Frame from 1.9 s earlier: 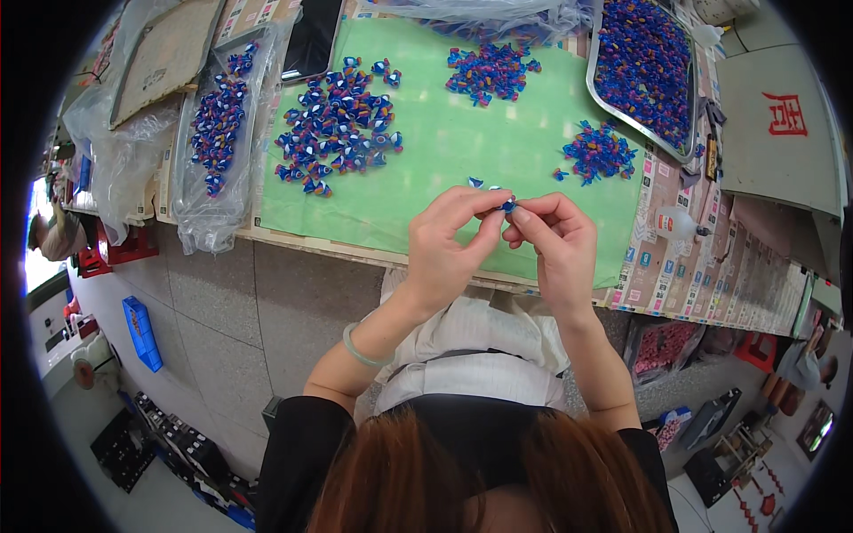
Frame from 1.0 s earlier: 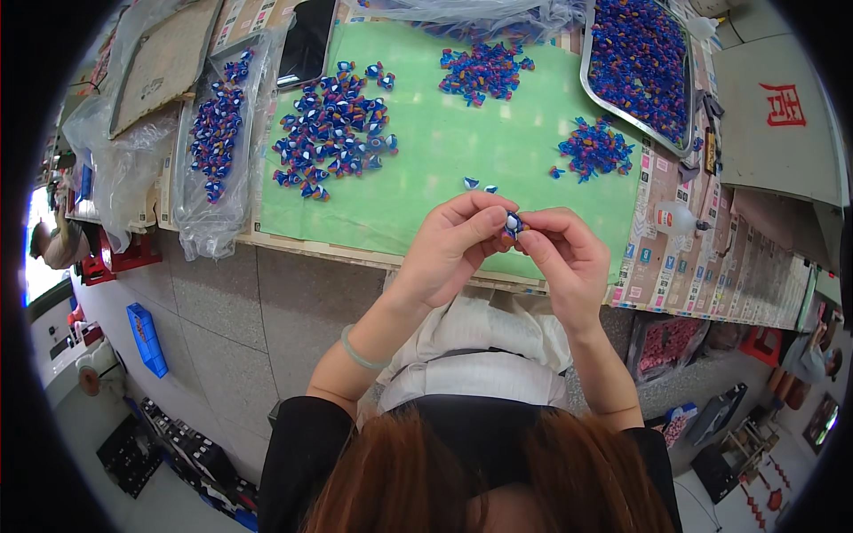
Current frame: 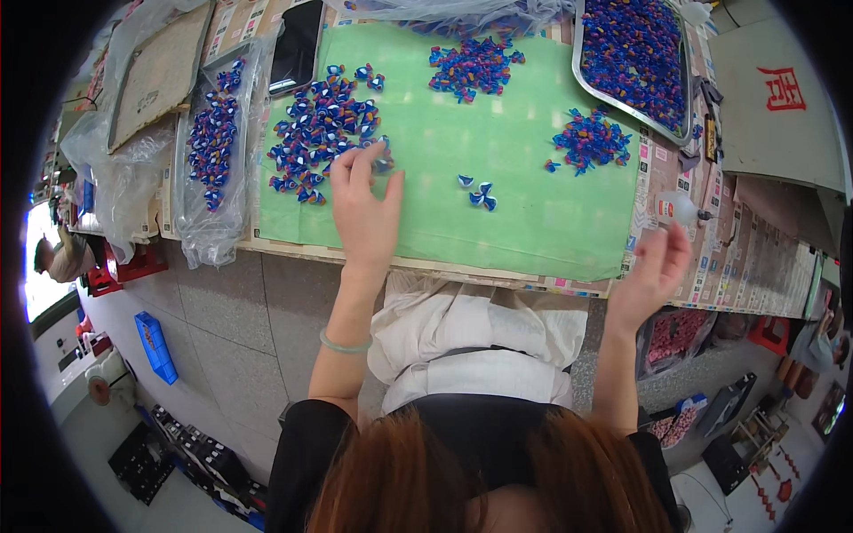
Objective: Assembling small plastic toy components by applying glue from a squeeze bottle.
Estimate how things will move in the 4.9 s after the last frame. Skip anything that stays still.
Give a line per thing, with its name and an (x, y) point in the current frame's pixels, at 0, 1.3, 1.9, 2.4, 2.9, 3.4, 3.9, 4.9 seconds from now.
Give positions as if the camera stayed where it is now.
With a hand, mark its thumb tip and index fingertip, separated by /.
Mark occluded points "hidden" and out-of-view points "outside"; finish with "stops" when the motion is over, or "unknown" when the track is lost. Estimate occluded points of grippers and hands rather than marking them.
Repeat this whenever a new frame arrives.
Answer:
translucent glue squeeze bottle: (678, 209) (609, 248) (654, 227) (677, 216) (675, 208) stops
blue and white toy body: (489, 203) (494, 200) (500, 202) (492, 201) (487, 198) (498, 200) (519, 208) (515, 210)
small blue plastic fin piece: (550, 165) (550, 165) (550, 165) (550, 165) (550, 165) (547, 198) (527, 214) (520, 210)
left hand: (401, 175)/(392, 153) (481, 200)/(494, 182) (485, 200)/(503, 185) (481, 200)/(497, 184) (476, 197)/(488, 182) (485, 200)/(496, 185) (507, 212)/(516, 196) (516, 220)/(518, 194)
right hand: (656, 231)/(665, 219) (597, 265)/(629, 234) unknown

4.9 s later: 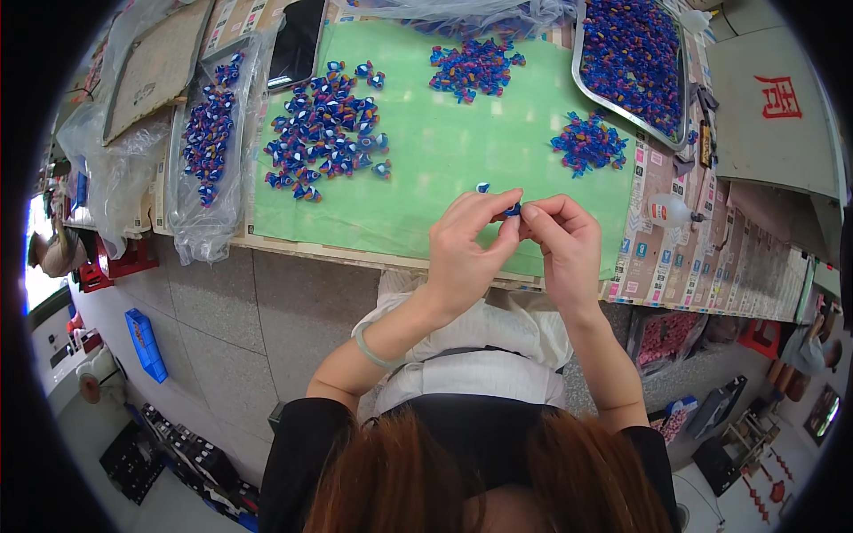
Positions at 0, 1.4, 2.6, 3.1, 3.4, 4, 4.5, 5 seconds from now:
translucent glue squeeze bottle: (670, 211) (670, 211) (612, 240) (590, 237) (590, 238) (676, 210) stops
blue and white toy body: (512, 211) (528, 225) (502, 203) (501, 206) (502, 204) (478, 185) (452, 183) (475, 180)
small blue plastic fin piece: (518, 211) (536, 230) (512, 207) (511, 212) (511, 209) (487, 188) (459, 186) hidden
small blue and orange plastic piece: hidden hidden hidden hidden hidden hidden (505, 83) (491, 192)
left hand: (513, 220)/(517, 195) (517, 222)/(527, 213) (486, 198)/(500, 189) (488, 199)/(502, 192) (487, 198)/(501, 191) (460, 182)/(475, 171) (431, 182)/(447, 170) (464, 182)/(473, 168)
right hand: (534, 209)/(529, 211) (543, 241)/(540, 230) (603, 252)/(629, 226) (581, 248)/(604, 229) (582, 247)/(605, 229) (674, 214)/(691, 213) (511, 93)/(514, 83) (507, 189)/(501, 181)

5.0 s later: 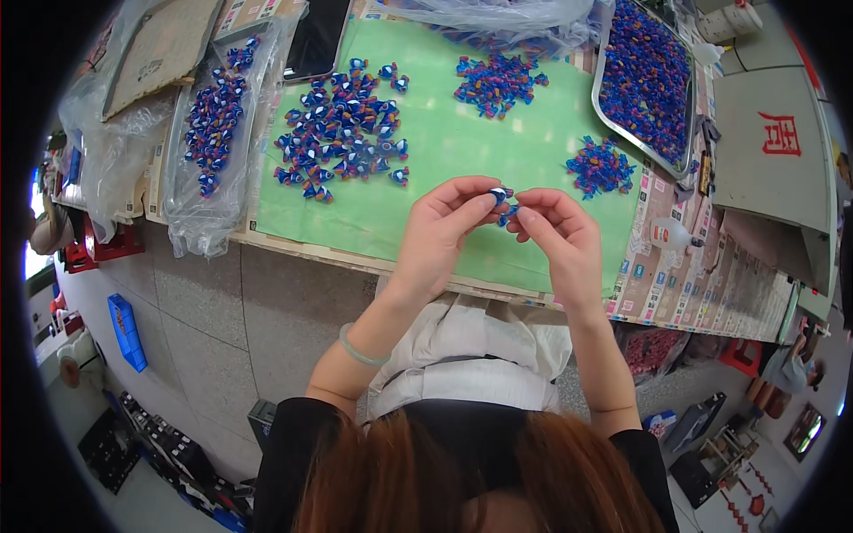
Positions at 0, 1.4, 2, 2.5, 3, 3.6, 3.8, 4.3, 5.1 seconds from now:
translucent glue squeeze bottle: (670, 235) (670, 235) (670, 235) (670, 235) (665, 251) (616, 278) (612, 275) (623, 272) (679, 239)
blue and white toy body: (498, 196) (525, 234) (523, 235) (415, 165) stops
blue and white toy body: hidden hidden hidden (490, 213) (509, 215) (518, 224) (520, 225) (523, 226) (509, 217)
small blue and orange plastic piece: (513, 209) (521, 245) (518, 249) hidden hidden hidden hidden hidden hidden
left hand: (488, 198)/(496, 184) (512, 226)/(522, 211) (506, 221)/(512, 219) (491, 222)/(492, 202) (500, 215)/(507, 198) (504, 219)/(517, 211) (506, 220)/(520, 211) (509, 222)/(523, 213) (495, 213)/(507, 204)
right hand: (530, 208)/(523, 200) (546, 236)/(540, 231) (550, 240)/(539, 226) (670, 249)/(693, 250) (663, 254)/(670, 233) (603, 293)/(633, 269) (597, 289)/(627, 268) (620, 280)/(640, 267) (599, 202)/(602, 189)

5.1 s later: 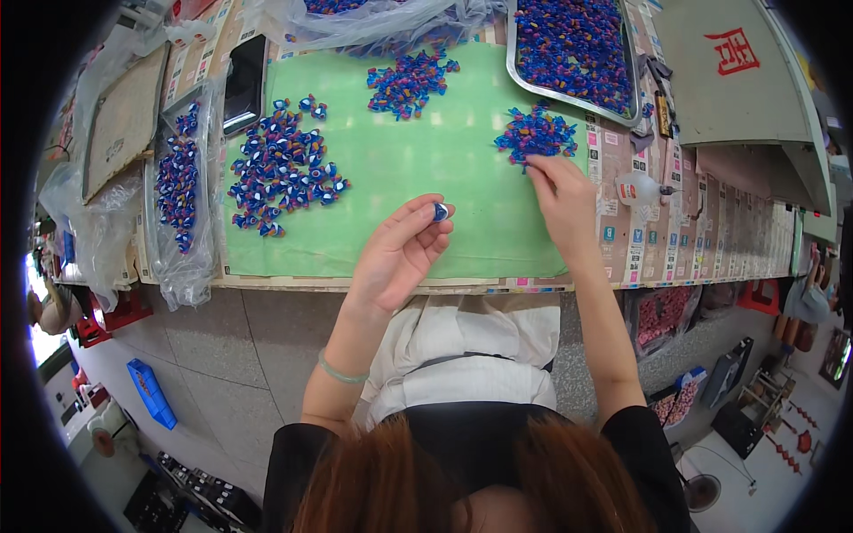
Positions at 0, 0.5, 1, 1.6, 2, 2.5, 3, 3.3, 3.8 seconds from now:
blue and white toy body: (440, 212) (451, 213) (458, 217) (462, 222) (463, 220) (471, 224) (474, 230) (476, 235) (472, 224)
small blue plastic fin piece: (525, 164) (499, 208) (468, 220) (469, 219) (471, 218) (483, 228) (483, 234) (485, 239) (483, 225)
left hand: (423, 211)/(437, 199) (436, 212)/(448, 202) (443, 215)/(453, 204) (463, 233)/(463, 206) (462, 232)/(463, 207) (458, 233)/(466, 214) (461, 240)/(462, 207) (464, 246)/(462, 213) (456, 226)/(466, 211)
right hand: (541, 172)/(541, 159) (509, 202)/(503, 198) (475, 217)/(475, 214) (484, 218)/(481, 217) (487, 218)/(482, 218) (496, 228)/(485, 219) (495, 243)/(494, 223) (493, 244)/(493, 230) (546, 233)/(569, 200)

